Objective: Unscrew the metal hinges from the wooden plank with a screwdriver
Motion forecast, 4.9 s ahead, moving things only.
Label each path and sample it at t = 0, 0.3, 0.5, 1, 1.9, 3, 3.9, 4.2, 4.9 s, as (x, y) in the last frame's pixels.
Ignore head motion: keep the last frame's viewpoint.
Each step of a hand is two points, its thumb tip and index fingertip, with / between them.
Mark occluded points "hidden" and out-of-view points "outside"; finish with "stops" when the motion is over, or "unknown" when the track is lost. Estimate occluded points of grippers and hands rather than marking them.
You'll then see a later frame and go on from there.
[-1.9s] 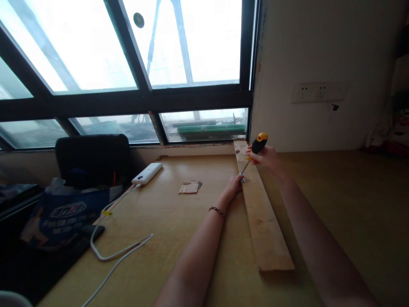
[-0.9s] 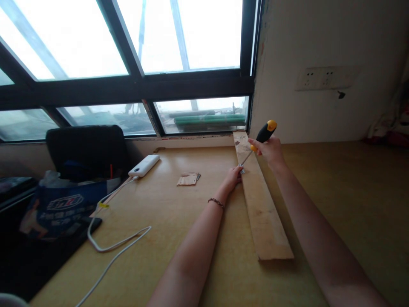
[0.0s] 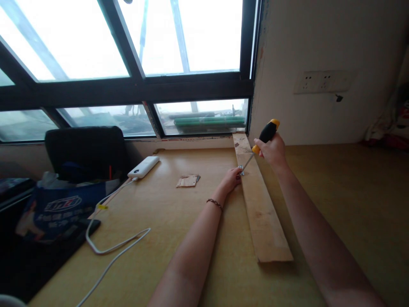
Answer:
black and yellow screwdriver: (261, 143) (258, 146) (258, 146) (255, 145) (258, 146) (278, 184) (281, 183) stops
right hand: (255, 139)/(263, 136) (253, 141)/(261, 138) (252, 142)/(261, 138) (247, 149)/(252, 144) (250, 144)/(256, 143) (282, 186)/(271, 181) (263, 175)/(251, 168) (250, 174)/(242, 173) (251, 175)/(242, 173)

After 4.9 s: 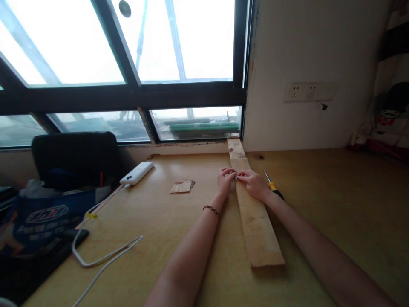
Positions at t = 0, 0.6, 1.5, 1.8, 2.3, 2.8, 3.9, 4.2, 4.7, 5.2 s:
small metal screw: hidden (233, 167) (235, 178) (234, 174) (205, 178) hidden hidden hidden hidden hidden
left hand: (235, 173)/(235, 171) (233, 169)/(231, 166) (238, 180)/(239, 178) (237, 177)/(239, 176) (206, 178)/(206, 176) (197, 183)/(197, 184) (202, 181)/(201, 176) (228, 182)/(230, 179) (239, 185)/(241, 176) (233, 184)/(233, 181)

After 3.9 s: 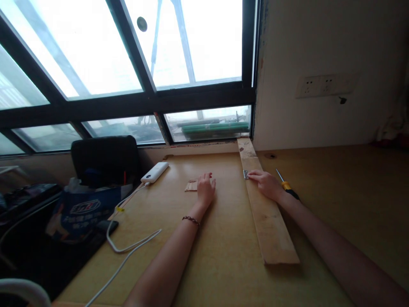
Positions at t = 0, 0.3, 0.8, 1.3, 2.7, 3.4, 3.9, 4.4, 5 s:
small metal hinge: (245, 175) (246, 175) (247, 173) hidden (249, 198) (251, 210) (251, 209) (251, 205) (204, 181)
left hand: (214, 180)/(213, 175) (240, 180)/(241, 177) (250, 183)/(252, 174) (245, 182)/(245, 179) (249, 200)/(249, 195) (252, 210)/(253, 204) (252, 210)/(254, 204) (250, 209)/(253, 202) (204, 182)/(202, 180)
right hand: (258, 180)/(246, 177) (257, 180)/(246, 177) (256, 180)/(246, 177) (254, 183)/(242, 180) (248, 192)/(244, 188) (251, 201)/(245, 196) (252, 200)/(245, 195) (254, 199)/(248, 194) (256, 195)/(253, 190)

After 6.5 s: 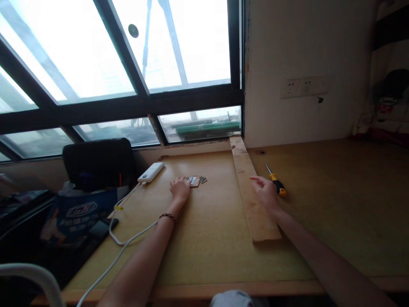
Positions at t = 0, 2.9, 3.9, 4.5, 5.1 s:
black and yellow screwdriver: (276, 182) (276, 179) (228, 186) (205, 188) (206, 187)
long wooden plank: (252, 189) (155, 194) stops
left hand: (192, 181)/(188, 178) (158, 179)/(150, 181) (228, 195)/(225, 197) (209, 193)/(203, 192) (210, 194)/(202, 193)
right hand: (253, 182)/(249, 178) (274, 180)/(279, 178) (242, 187)/(241, 186) (246, 185)/(247, 186) (245, 185)/(246, 187)

